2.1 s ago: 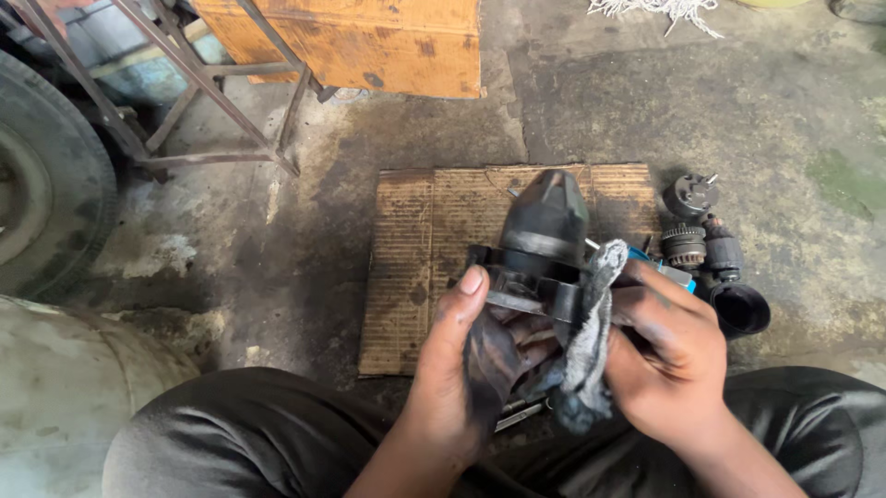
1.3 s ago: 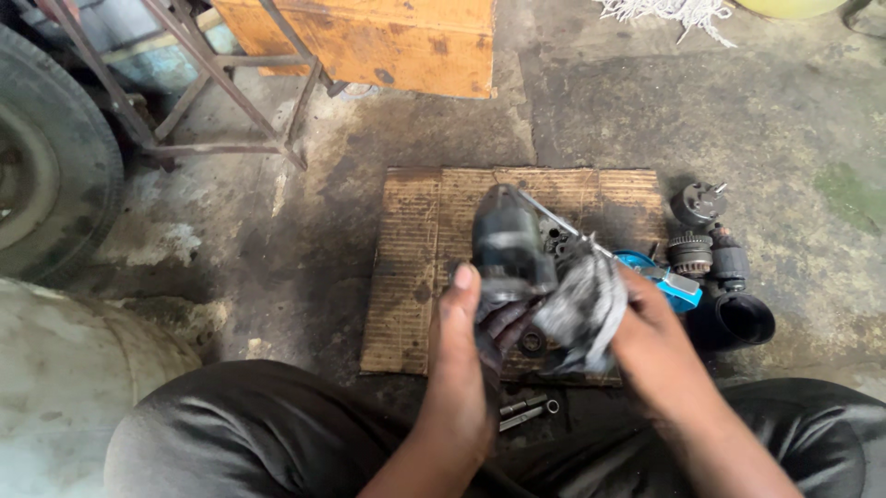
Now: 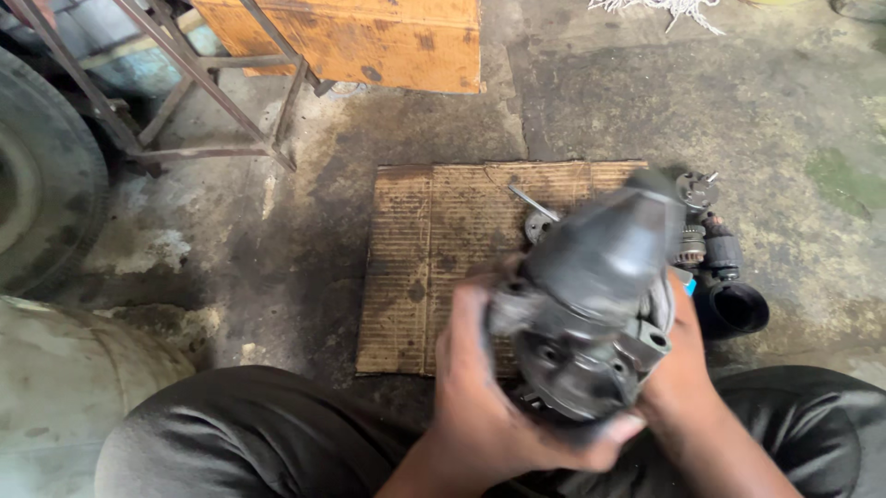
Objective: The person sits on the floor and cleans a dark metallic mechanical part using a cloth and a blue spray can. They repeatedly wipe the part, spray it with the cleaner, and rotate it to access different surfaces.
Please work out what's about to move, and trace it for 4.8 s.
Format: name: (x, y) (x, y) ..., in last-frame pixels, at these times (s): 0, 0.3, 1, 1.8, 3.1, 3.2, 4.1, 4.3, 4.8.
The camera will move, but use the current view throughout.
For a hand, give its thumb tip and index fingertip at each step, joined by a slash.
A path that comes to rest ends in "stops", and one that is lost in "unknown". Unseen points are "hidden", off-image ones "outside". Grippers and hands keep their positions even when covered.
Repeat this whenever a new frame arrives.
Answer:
dark metal starter motor housing: (588, 297) (546, 280) (533, 288) (596, 329) (533, 288) (536, 285) (599, 303) (571, 300) (562, 266)
dirty gray cloth: (664, 302) (649, 331) (625, 389) (645, 424) (598, 396) (597, 391) (592, 400) (584, 403) (587, 333)
left hand: (635, 421)/(520, 270) (597, 384)/(479, 265) (573, 415)/(460, 267) (593, 450)/(505, 275) (533, 422)/(465, 258) (545, 419)/(463, 248) (586, 424)/(516, 275) (594, 404)/(493, 274) (593, 349)/(510, 256)
right hand: (608, 293)/(606, 261) (617, 350)/(596, 294) (586, 396)/(566, 324) (610, 419)/(620, 336) (590, 394)/(569, 374) (592, 393)/(571, 370) (591, 393)/(570, 341) (594, 372)/(582, 310) (593, 315)/(576, 252)

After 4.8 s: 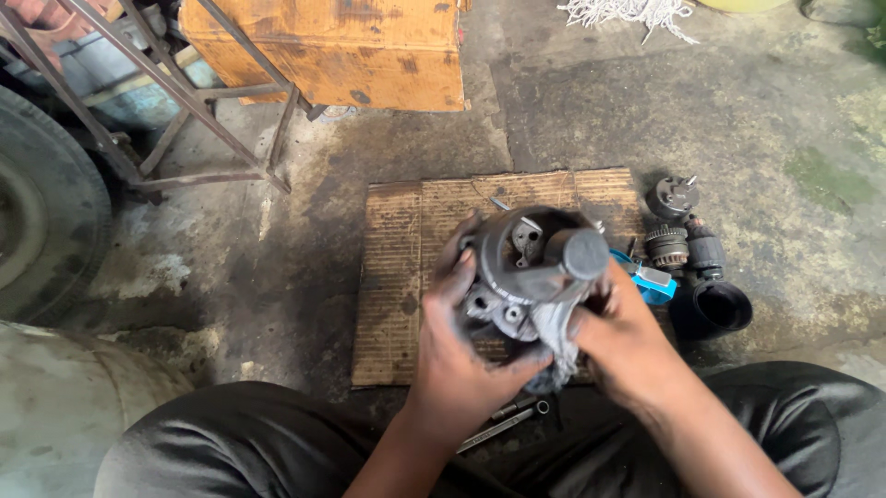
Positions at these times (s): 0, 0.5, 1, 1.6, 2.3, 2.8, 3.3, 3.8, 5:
dark metal starter motor housing: (527, 270) (537, 257) (502, 266) (502, 236) (521, 232) (519, 238) (501, 230) (498, 226) (507, 230)
dirty gray cloth: (556, 332) (582, 316) (544, 294) (550, 253) (562, 286) (602, 260) (582, 221) (569, 248) (686, 210)
left hand: (560, 347)/(472, 263) (457, 210)/(541, 201) (447, 239)/(498, 225) (433, 219)/(484, 203) (449, 202)/(506, 187) (436, 217)/(514, 199) (432, 230)/(486, 205) (432, 235)/(467, 211) (445, 218)/(495, 202)
right hand: (560, 315)/(545, 255) (580, 257)/(553, 254) (550, 275)/(549, 266) (597, 219)/(553, 223) (592, 234)/(576, 237) (650, 210)/(625, 206) (570, 249)/(576, 250) (544, 273)/(546, 269) (708, 213)/(695, 211)

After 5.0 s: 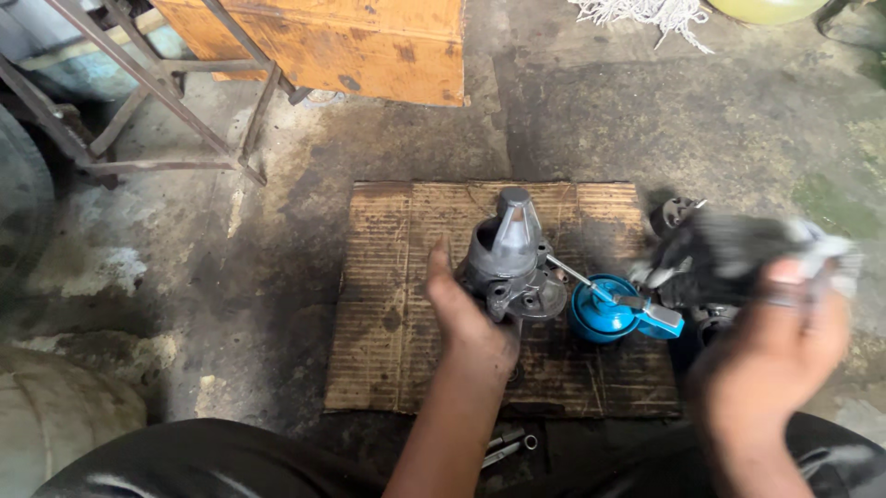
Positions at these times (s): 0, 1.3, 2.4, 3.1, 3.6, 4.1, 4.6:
dark metal starter motor housing: (509, 260) (535, 267) (510, 248) (494, 262) (485, 246) (464, 251) (466, 253)
dirty gray cloth: (734, 260) (738, 246) (577, 305) (752, 317) (564, 312) (532, 311) (530, 317)
left hand: (437, 243)/(496, 225) (474, 230)/(537, 224) (451, 247)/(513, 234) (404, 231)/(486, 206) (399, 241)/(471, 214) (407, 260)/(473, 232) (406, 261)/(458, 231)
right hand: (765, 269)/(744, 262) (722, 284)/(711, 263) (519, 366)/(535, 328) (862, 260)/(807, 247) (576, 339)/(576, 314) (532, 369)/(539, 354) (509, 377)/(518, 369)

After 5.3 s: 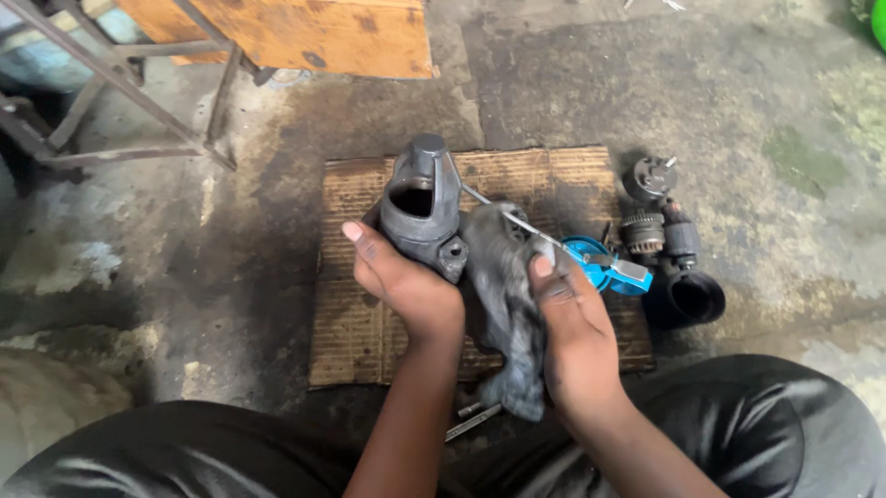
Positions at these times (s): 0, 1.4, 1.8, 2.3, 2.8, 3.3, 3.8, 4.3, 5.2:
dark metal starter motor housing: (422, 210) (417, 207) (411, 208) (412, 216) (412, 211) (434, 219) (422, 214) (390, 216) (406, 184)
dirty gray cloth: (507, 304) (583, 285) (714, 207) (527, 268) (503, 313) (524, 267) (527, 257) (473, 286) (522, 343)
left hand: (345, 228)/(404, 203) (339, 205)/(393, 171) (342, 201)/(394, 169) (358, 226)/(416, 181) (355, 239)/(408, 196) (371, 230)/(411, 191) (381, 228)/(419, 193) (342, 237)/(380, 194) (328, 198)/(373, 202)
right hand: (547, 270)/(518, 255) (684, 217)/(643, 201) (717, 263)/(717, 269) (491, 327)/(496, 320) (473, 355)/(474, 325) (499, 302)/(501, 280) (534, 296)/(540, 272) (454, 353)/(450, 332) (591, 319)/(550, 295)

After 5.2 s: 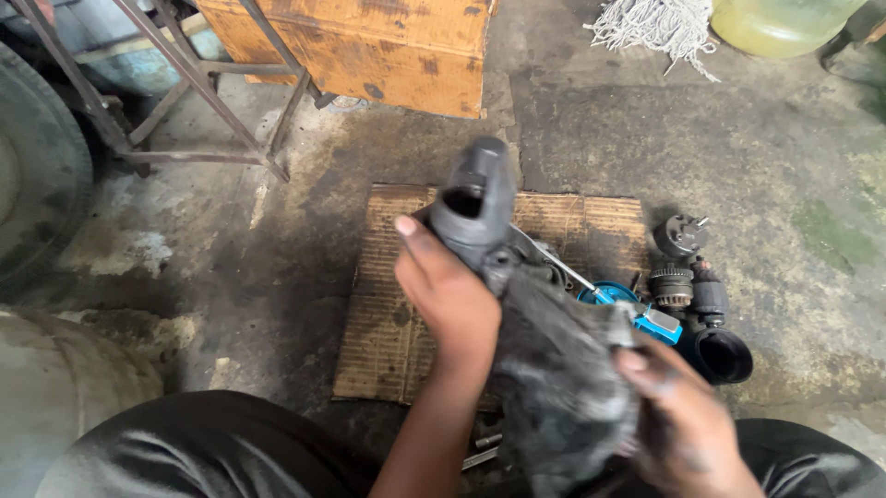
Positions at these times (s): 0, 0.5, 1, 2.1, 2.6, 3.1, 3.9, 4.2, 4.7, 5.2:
dark metal starter motor housing: (475, 214) (439, 214) (426, 225) (411, 232) (419, 230) (398, 227) (384, 238) (400, 233) (487, 248) (498, 255)
blue oil can with long spout: (612, 304) (612, 304) (611, 336) (586, 362) (582, 359) (573, 351) (594, 333) (611, 336) stops
left hand: (405, 220)/(437, 227) (375, 216)/(417, 196) (389, 238)/(432, 216) (392, 254)/(432, 237) (394, 256)/(443, 239) (382, 254)/(420, 236) (359, 261)/(390, 239) (362, 257)/(405, 234) (428, 256)/(479, 249) (440, 261)/(495, 262)
right hand: (642, 365)/(598, 336) (672, 333)/(619, 319) (646, 323)/(658, 331) (692, 302)/(668, 312) (689, 294)/(678, 316) (697, 286)/(684, 299) (669, 295)/(649, 295) (689, 282)/(678, 272) (536, 335)/(509, 290) (601, 318)/(558, 259)

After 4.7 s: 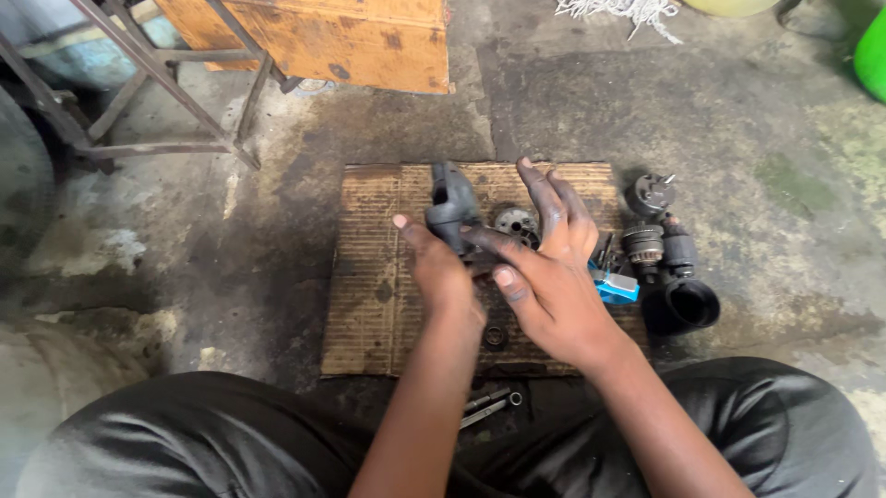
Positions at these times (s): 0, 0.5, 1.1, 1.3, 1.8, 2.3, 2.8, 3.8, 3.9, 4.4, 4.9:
dark metal starter motor housing: (454, 210) (464, 215) (455, 215) (457, 218) (467, 213) (467, 193) (473, 197) (503, 193) (499, 198) (502, 194) (481, 194)
left hand: (397, 221)/(447, 212) (409, 225)/(462, 223) (400, 227)/(447, 204) (402, 222)/(452, 198) (406, 215)/(462, 207) (399, 198)/(437, 210) (419, 192)/(453, 208) (465, 182)/(463, 193) (458, 177)/(461, 191) (458, 177)/(465, 191) (418, 178)/(466, 195)
right hand: (493, 272)/(470, 238) (547, 247)/(511, 205) (483, 306)/(480, 245) (528, 293)/(493, 258) (504, 311)/(490, 249) (488, 297)/(480, 233) (496, 311)/(486, 246) (514, 314)/(510, 258) (513, 325)/(509, 271) (506, 318)/(497, 260) (506, 325)/(503, 256)

